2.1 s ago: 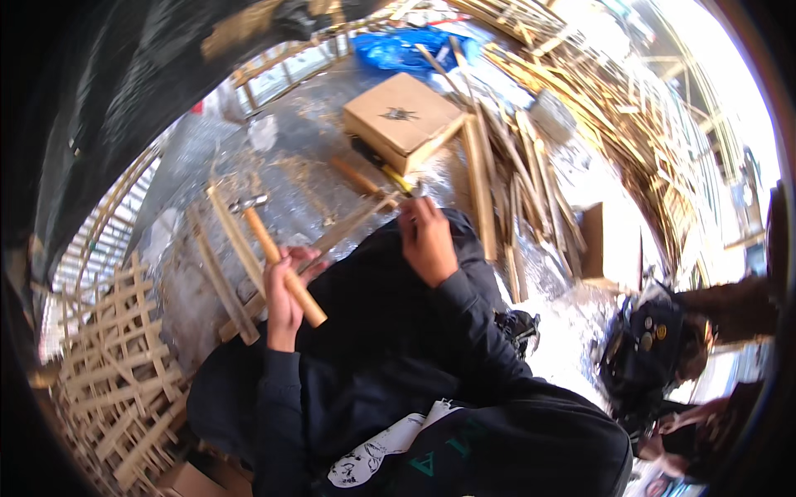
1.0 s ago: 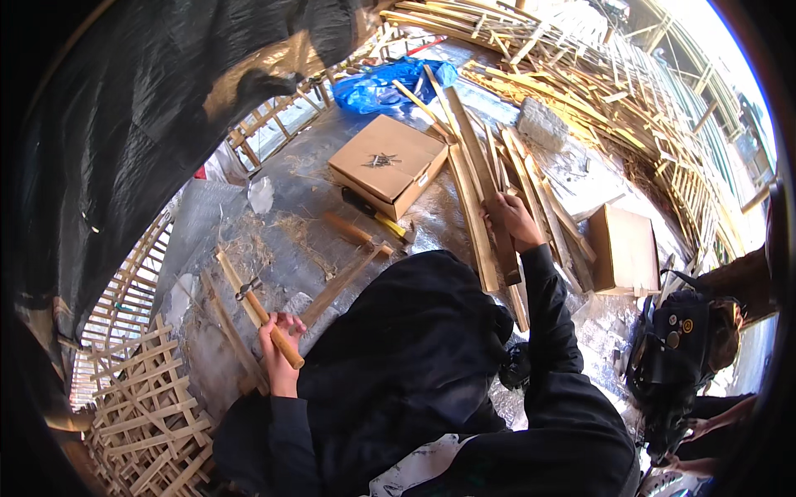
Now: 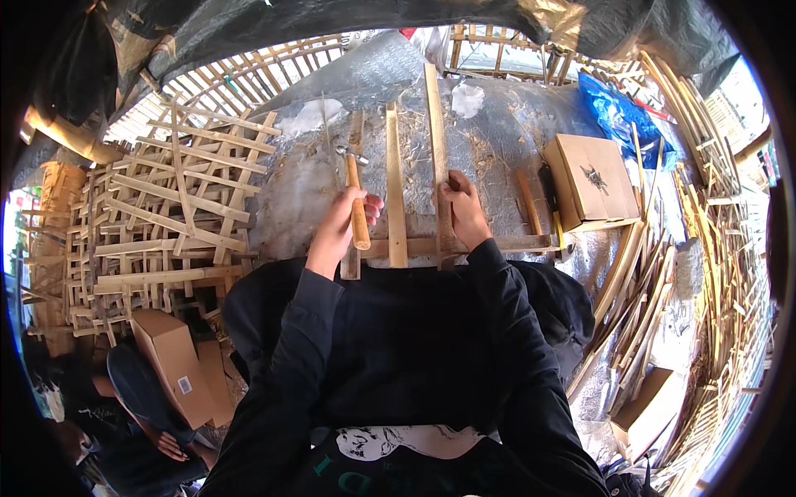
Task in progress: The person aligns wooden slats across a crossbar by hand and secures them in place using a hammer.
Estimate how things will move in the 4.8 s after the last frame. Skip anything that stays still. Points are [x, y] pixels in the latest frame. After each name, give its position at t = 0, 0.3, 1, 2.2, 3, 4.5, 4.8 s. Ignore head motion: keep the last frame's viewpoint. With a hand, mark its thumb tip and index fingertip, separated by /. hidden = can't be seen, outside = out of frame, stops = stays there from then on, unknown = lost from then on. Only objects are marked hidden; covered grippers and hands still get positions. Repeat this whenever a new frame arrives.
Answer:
wooden-handled hammer: [356, 196] [369, 204] [377, 212] [406, 217] [302, 179] [331, 197] [339, 194]
bamboo slat: [439, 162] [426, 176] [418, 185] [434, 179] [507, 147] [414, 178] [424, 175]
left hand: [359, 186]/[368, 195] [372, 197]/[377, 204] [383, 199]/[390, 204] [417, 234]/[426, 201] [311, 177]/[319, 158] [341, 204]/[339, 201] [350, 198]/[348, 197]
right hand: [441, 183]/[437, 175] [430, 198]/[434, 180] [437, 214]/[434, 208] [441, 243]/[436, 210] [527, 161]/[529, 139] [415, 182]/[412, 175] [427, 176]/[422, 163]

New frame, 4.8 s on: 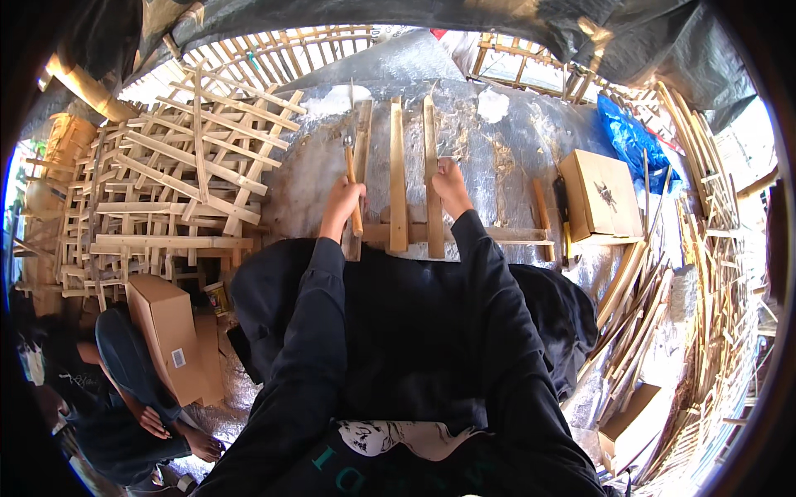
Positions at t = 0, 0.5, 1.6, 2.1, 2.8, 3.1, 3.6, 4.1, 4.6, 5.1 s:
wooden-handled hammer: [352, 184] [349, 186] [343, 188] [347, 188] [365, 179] [369, 180] [373, 184] [395, 183] [429, 197] [444, 200]
left hand: [363, 188]/[360, 188] [360, 193]/[351, 189] [353, 192]/[348, 194] [356, 194]/[347, 196] [374, 185]/[369, 179] [378, 189]/[373, 181] [382, 191]/[380, 178] [411, 188]/[411, 185] [444, 218]/[442, 201] [452, 227]/[458, 200]
right hand: [436, 176]/[432, 163] [428, 255]/[432, 218] [423, 260]/[418, 235] [426, 255]/[425, 229] [569, 191]/[562, 180] [595, 190]/[591, 189] [592, 190]/[590, 188] [542, 180]/[545, 174] [448, 210]/[448, 203] [448, 189]/[447, 190]

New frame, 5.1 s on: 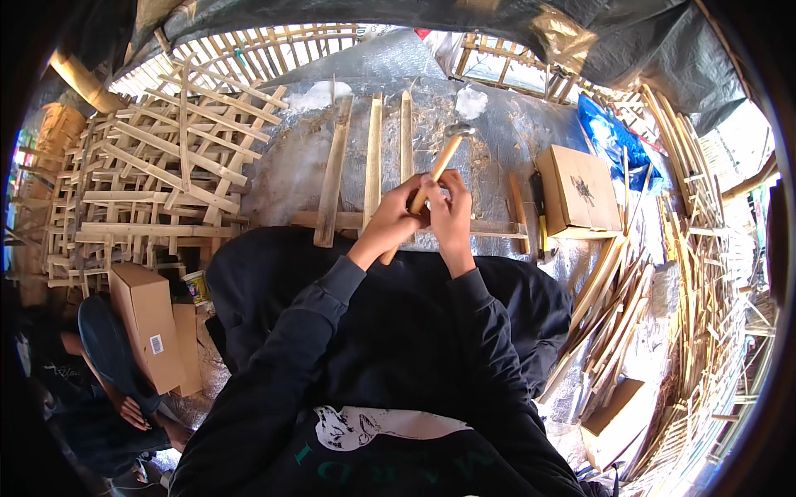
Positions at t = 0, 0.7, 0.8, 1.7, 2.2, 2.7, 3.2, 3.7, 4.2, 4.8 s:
wooden-handled hammer: [424, 189] [511, 205] [495, 210] [458, 232] [459, 228] [451, 231] [448, 234] [448, 228] [451, 215] [448, 223]
small metal nail: [415, 203] [399, 201] [398, 203] [408, 217] [411, 216] [410, 216] stops
left hand: [431, 216]/[438, 190] [397, 201]/[399, 199] [398, 206]/[397, 204] [409, 218]/[407, 213] [410, 217]/[408, 213] [411, 217]/[403, 197] [407, 219]/[394, 198] stops
right hand: [428, 178]/[427, 179] [518, 194]/[502, 206] [502, 197]/[487, 211] [459, 249]/[458, 235] [463, 250]/[468, 229] [459, 259]/[462, 236] [459, 255]/[455, 226] [459, 250]/[453, 221] [460, 246]/[458, 214] [461, 246]/[455, 214]

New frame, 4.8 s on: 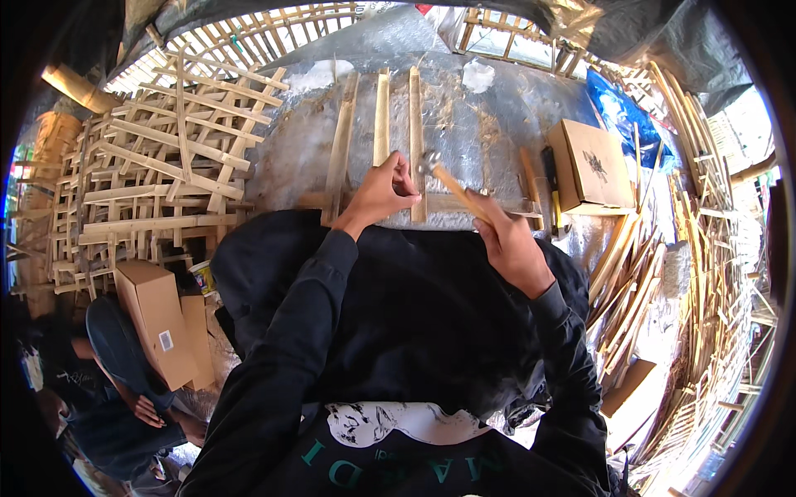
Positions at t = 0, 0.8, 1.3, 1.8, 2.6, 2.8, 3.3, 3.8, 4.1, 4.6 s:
wooden-handled hammer: [465, 199] [472, 182] [462, 194] [467, 191] [474, 185] [470, 186] [469, 194] [463, 193] [462, 195] [463, 179]
left hand: [419, 197]/[404, 176] [420, 199]/[407, 176] [426, 218]/[419, 169] [419, 226]/[429, 183] [420, 226]/[424, 183] [420, 223]/[425, 181] [417, 231]/[425, 186] stops
right hand: [479, 222]/[473, 190] [480, 215]/[472, 186] [477, 216]/[467, 188] [472, 217]/[480, 198] [475, 211]/[484, 192] [473, 210]/[481, 191] [473, 218]/[481, 200] [477, 214]/[481, 207] [476, 211]/[479, 204] [476, 206]/[480, 197]

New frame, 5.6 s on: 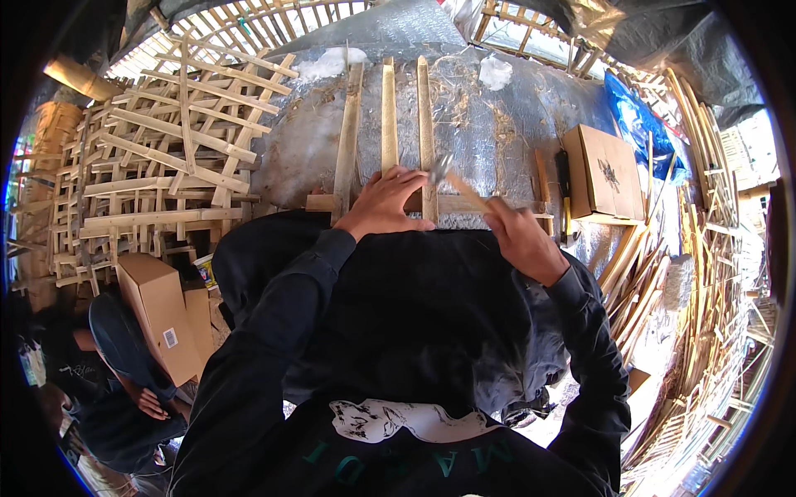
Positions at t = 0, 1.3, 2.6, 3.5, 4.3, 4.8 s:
wooden-handled hammer: [473, 196] [473, 191] [471, 198] [483, 158] [472, 179] [473, 178]
right hand: [487, 217]/[492, 209] [487, 213]/[491, 207] [488, 207]/[492, 203] [492, 193]/[496, 185] stops

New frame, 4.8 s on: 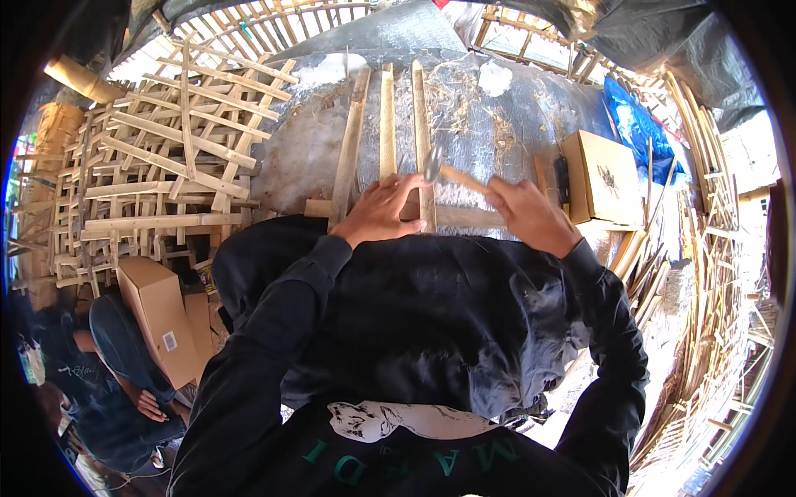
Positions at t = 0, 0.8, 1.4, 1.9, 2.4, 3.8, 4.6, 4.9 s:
wooden-handled hammer: [473, 185] [484, 173] [454, 177] [438, 177] stops
left hand: [419, 226]/[420, 177] [416, 221]/[425, 178] [429, 228]/[432, 180] [428, 230]/[428, 181] [428, 230]/[424, 186] [428, 229]/[426, 178] [398, 187]/[383, 157] [399, 187]/[386, 158]
right hand: [489, 197]/[494, 194] [496, 193]/[505, 195] [442, 210]/[456, 194] [429, 211]/[442, 194] stops

